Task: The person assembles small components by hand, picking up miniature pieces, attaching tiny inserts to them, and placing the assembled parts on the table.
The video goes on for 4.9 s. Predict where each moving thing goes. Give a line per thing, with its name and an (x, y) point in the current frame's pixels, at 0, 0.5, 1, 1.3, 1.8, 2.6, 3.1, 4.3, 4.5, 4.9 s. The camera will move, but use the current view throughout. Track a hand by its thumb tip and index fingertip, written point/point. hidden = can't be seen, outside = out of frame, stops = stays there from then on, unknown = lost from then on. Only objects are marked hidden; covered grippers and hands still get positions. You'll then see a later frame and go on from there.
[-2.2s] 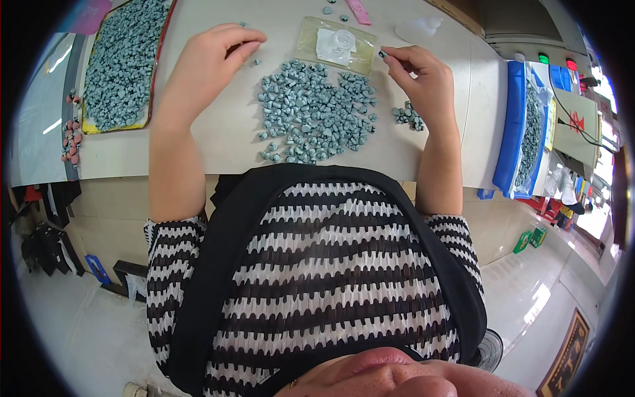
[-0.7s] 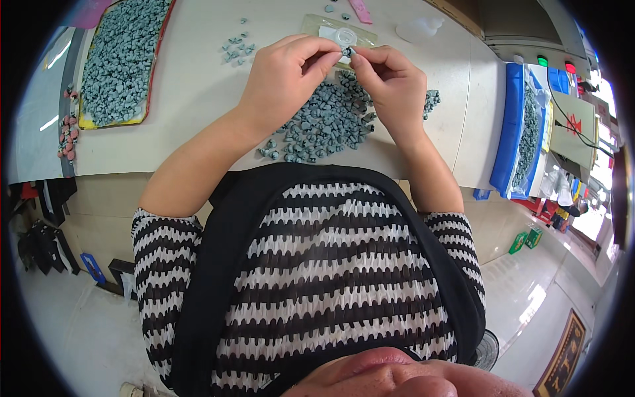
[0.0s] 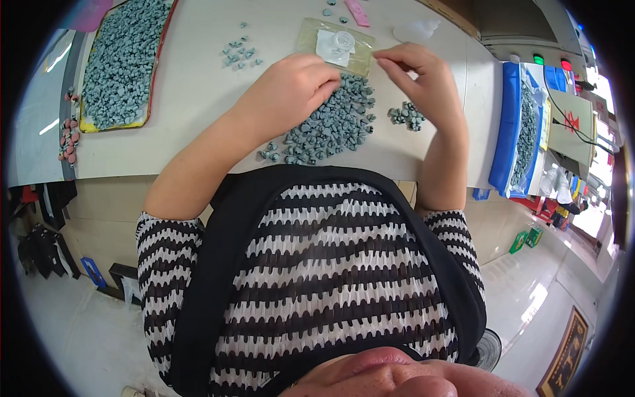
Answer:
small grey-blue miniature piece: hidden hidden (392, 63) (391, 56) (372, 55) (355, 45) (355, 44) (344, 59) (345, 61) hidden
tiny grey-blue insert: hidden hidden hidden hidden (317, 52) (335, 52) (330, 52) (341, 59) (342, 62) hidden
left hand: (335, 84)/(335, 74) (255, 40)/(254, 29) (257, 62)/(258, 51) (256, 61)/(261, 54) (310, 60)/(314, 47) (322, 56)/(329, 50) (319, 58)/(330, 49) (332, 64)/(331, 55) (334, 66)/(333, 58) (325, 84)/(325, 77)
right hand: (381, 67)/(380, 58) (394, 110)/(397, 106) (394, 66)/(395, 61) (394, 57)/(393, 54) (374, 60)/(370, 53) (362, 58)/(362, 47) (358, 53)/(361, 43) (344, 68)/(349, 64) (345, 70)/(351, 66) (385, 73)/(386, 65)

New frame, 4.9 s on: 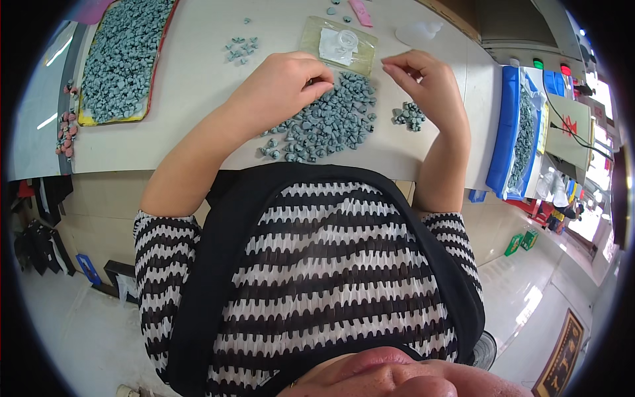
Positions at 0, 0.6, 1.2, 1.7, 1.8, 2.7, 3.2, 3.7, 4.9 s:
small grey-blue miniature piece: hidden hidden (393, 65) (383, 55) (381, 54) (357, 54) (355, 41) (354, 52) (342, 63)
tiny grey-blue insert: hidden hidden hidden hidden hidden (324, 44) (329, 55) (340, 53) hidden
left hand: (328, 82)/(327, 76) (236, 32)/(242, 21) (256, 40)/(259, 30) (257, 34)/(261, 22) (257, 32)/(260, 21) (313, 46)/(318, 38) (325, 55)/(323, 54) (334, 57)/(331, 50) (333, 62)/(328, 60)
right hand: (387, 73)/(387, 66) (413, 104)/(409, 96) (391, 68)/(392, 59) (385, 61)/(387, 51) (385, 61)/(385, 50) (363, 60)/(367, 55) (362, 57)/(361, 45) (356, 59)/(357, 56) (360, 62)/(358, 55)

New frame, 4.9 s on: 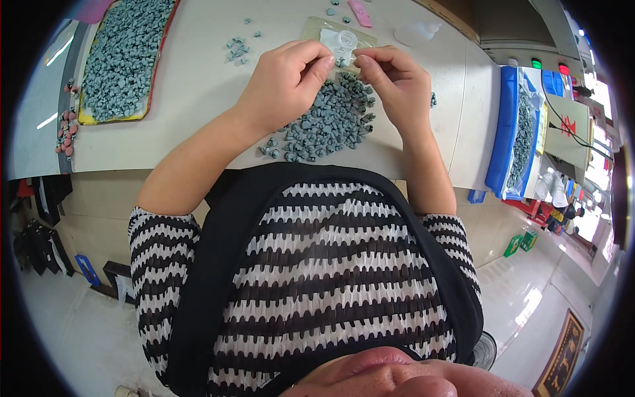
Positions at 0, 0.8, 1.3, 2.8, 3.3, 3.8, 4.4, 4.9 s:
small grey-blue miniature piece: hidden hidden hidden (358, 41) (358, 40) (357, 44) (348, 53) (350, 63)
tiny grey-blue insert: hidden hidden hidden (333, 54) (336, 56) (338, 51) (343, 52) (347, 63)
left hand: (331, 62)/(327, 60) (322, 73)/(314, 70) (256, 38)/(260, 26) (325, 58)/(330, 50) (331, 62)/(331, 56) (330, 58)/(329, 49) (334, 59)/(332, 50) (334, 64)/(338, 55)
right hand: (359, 62)/(356, 55) (418, 84)/(419, 76) (422, 90)/(417, 80) (363, 54)/(362, 40) (362, 53)/(363, 39) (360, 53)/(362, 41) (350, 63)/(352, 58) (348, 71)/(355, 68)

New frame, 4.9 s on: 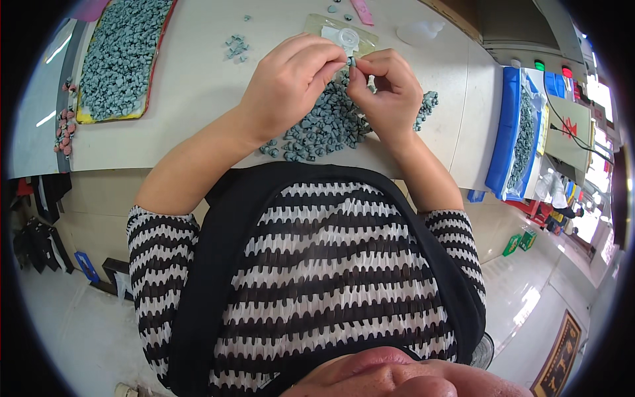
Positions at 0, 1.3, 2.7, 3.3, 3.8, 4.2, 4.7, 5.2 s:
left hand: (335, 63)/(339, 54) (252, 31)/(254, 15) (285, 40)/(281, 35) (270, 35)/(275, 23) (267, 35)/(281, 26) (252, 47)/(258, 39) (258, 53)/(261, 45) (276, 43)/(288, 34)
right hand: (349, 70)/(357, 67) (395, 101)/(395, 94) (369, 70)/(361, 60) (368, 68)/(362, 56) (366, 69)/(362, 56) (367, 70)/(362, 57) (367, 69)/(363, 57) (373, 63)/(368, 50)

